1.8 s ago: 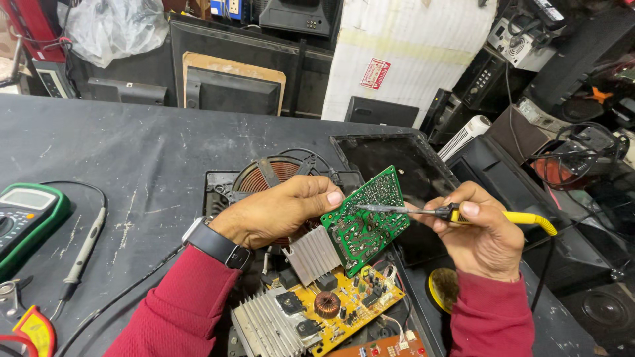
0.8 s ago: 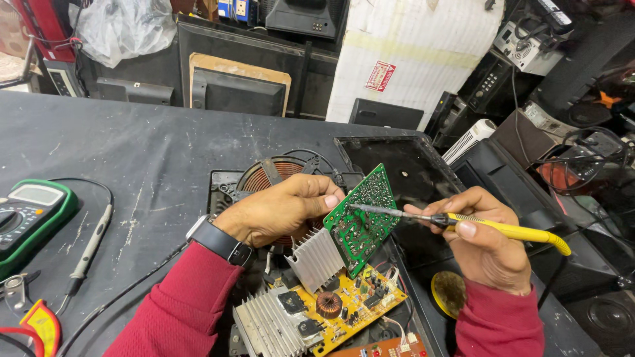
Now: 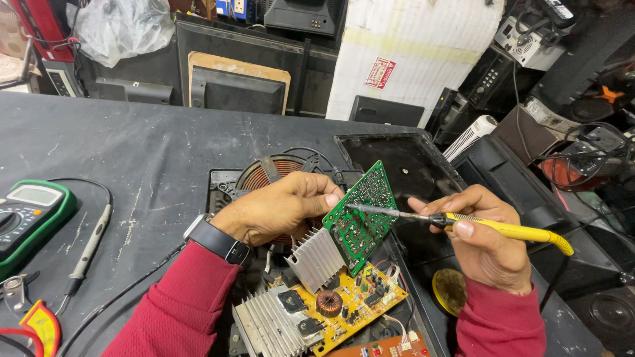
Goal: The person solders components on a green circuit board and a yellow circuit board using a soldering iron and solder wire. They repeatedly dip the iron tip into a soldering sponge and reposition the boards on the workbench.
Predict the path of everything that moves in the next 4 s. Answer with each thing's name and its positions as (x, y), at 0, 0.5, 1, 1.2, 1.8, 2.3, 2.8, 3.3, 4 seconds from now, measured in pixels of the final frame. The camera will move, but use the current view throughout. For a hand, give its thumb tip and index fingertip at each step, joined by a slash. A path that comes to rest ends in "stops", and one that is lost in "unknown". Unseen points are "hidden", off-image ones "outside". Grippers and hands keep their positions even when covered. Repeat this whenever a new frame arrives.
yellow soldering iron: (456, 221) (463, 233) (473, 238) (477, 238) (481, 240) (448, 210) (454, 232) (497, 223) (446, 232)
left hand: (338, 198)/(341, 211) (338, 212)/(340, 219) (343, 212)/(343, 219) (346, 214)/(342, 221) (350, 213)/(347, 219) (329, 197)/(333, 205) (334, 196)/(335, 203) (325, 193)/(327, 200) (327, 201)/(332, 207)
right hand: (464, 227)/(453, 210) (474, 242)/(463, 229) (481, 247)/(472, 233) (486, 249)/(476, 233) (492, 252)/(480, 235) (455, 205)/(442, 203) (452, 239)/(447, 223) (513, 221)/(494, 212) (453, 238)/(442, 225)

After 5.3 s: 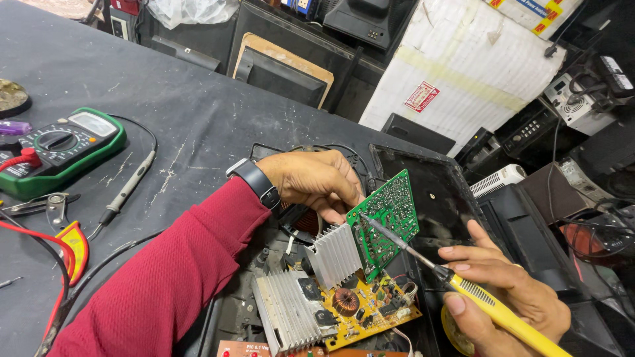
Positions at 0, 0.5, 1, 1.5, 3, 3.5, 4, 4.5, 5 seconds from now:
yellow soldering iron: (460, 285) (449, 296) (460, 294) (568, 276) outside outside outside hidden hidden
green and yellow circuit board with small heatsink: (373, 228) (372, 229) (376, 233) (377, 237) hidden hidden hidden outside (442, 212)
left hand: (359, 202)/(360, 212) (360, 204)/(362, 214) (365, 204)/(360, 213) (362, 173)/(364, 189) unknown
right hand: (452, 286)/(462, 269) (439, 293)/(455, 278) (452, 295)/(466, 278) (590, 290)/(587, 266) outside outside outside (564, 334)/(575, 322) (464, 232)/(471, 239)

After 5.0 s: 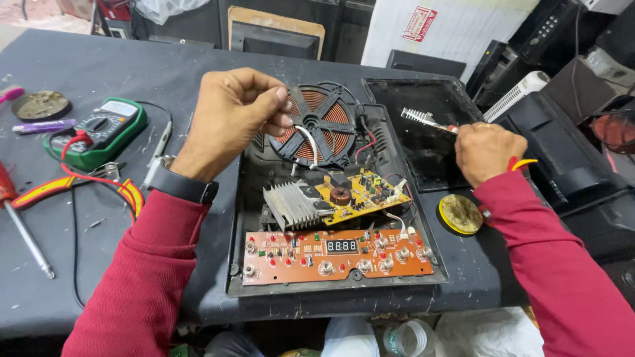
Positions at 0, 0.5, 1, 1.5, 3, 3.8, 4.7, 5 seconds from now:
green and yellow circuit board with small heatsink: (437, 123) (424, 136) (436, 140) stops
yellow and green circuit board with ribbon cable: (337, 197) (337, 197) (337, 197) (337, 197) (337, 197) (337, 197) (338, 189) (332, 149)
tiny electronic component: (289, 98) (298, 131) (311, 147) (326, 169) (336, 175) (336, 174) (316, 143) (309, 124)
left hand: (280, 92)/(285, 94) (290, 134)/(300, 127) (305, 153)/(307, 140) (324, 172)/(320, 161) (330, 181)/(334, 168) (332, 181)/(336, 169) (312, 144)/(310, 143) (302, 132)/(301, 122)
right hand: (461, 137)/(469, 142) (425, 161)/(437, 155) (376, 149)/(374, 139) (337, 180)/(329, 164) (343, 174)/(342, 169) (344, 175)/(344, 171) (362, 201)/(357, 179) (357, 143)/(353, 132)

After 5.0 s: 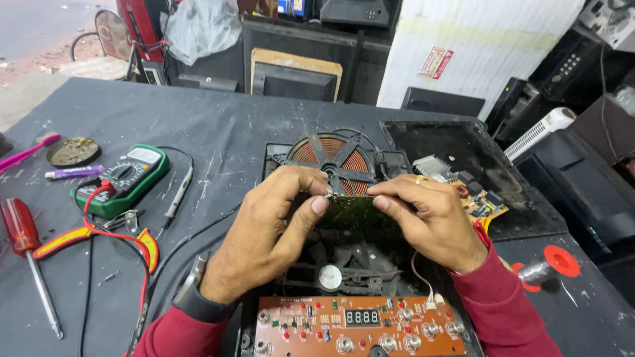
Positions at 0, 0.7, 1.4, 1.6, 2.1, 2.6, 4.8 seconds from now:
yellow and green circuit board with ribbon cable: (352, 212) (345, 193) (338, 194) (341, 191) (342, 188) (341, 188) (340, 209)
left hand: (322, 202)/(321, 190) (301, 174)/(298, 166) (306, 180)/(302, 170) (297, 172)/(296, 164) (297, 172)/(295, 164) (302, 176)/(297, 165) (300, 202)/(313, 170)
right hand: (378, 203)/(374, 192) (373, 164)/(370, 154) (363, 179)/(365, 166) (368, 173)/(368, 151) (370, 178)/(371, 151) (370, 181)/(373, 151) unknown

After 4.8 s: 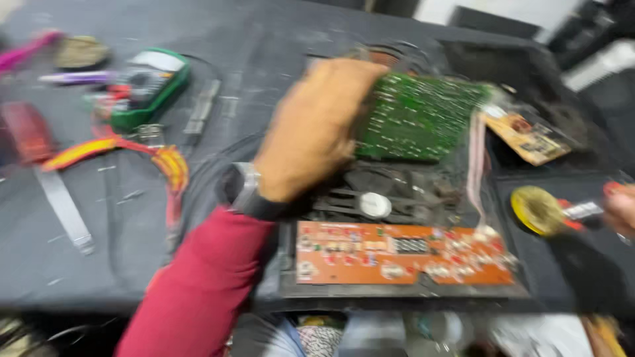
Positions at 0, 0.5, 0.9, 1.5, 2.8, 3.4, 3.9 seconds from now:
yellow and green circuit board with ribbon cable: (417, 117) (401, 116) (398, 118) (397, 118) (403, 118) (412, 114) (411, 114)
tiny electronic component: hidden (551, 225) hidden hidden (545, 228) (590, 187) (435, 27)
left hand: (351, 114)/(376, 70) (355, 120)/(373, 73) (353, 123)/(372, 69) (353, 125)/(370, 70) (357, 130)/(375, 71) (362, 84)/(368, 48) (424, 31)/(423, 20)

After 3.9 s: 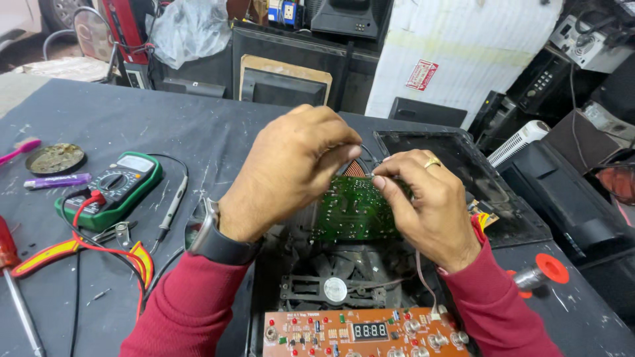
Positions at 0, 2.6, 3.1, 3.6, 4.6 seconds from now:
yellow soldering iron: hidden hidden hidden (536, 246) (446, 231)
left hand: (353, 153)/(352, 145) (334, 187)/(330, 175) (330, 184)/(323, 176) (330, 194)/(327, 187) (325, 187)/(327, 181)

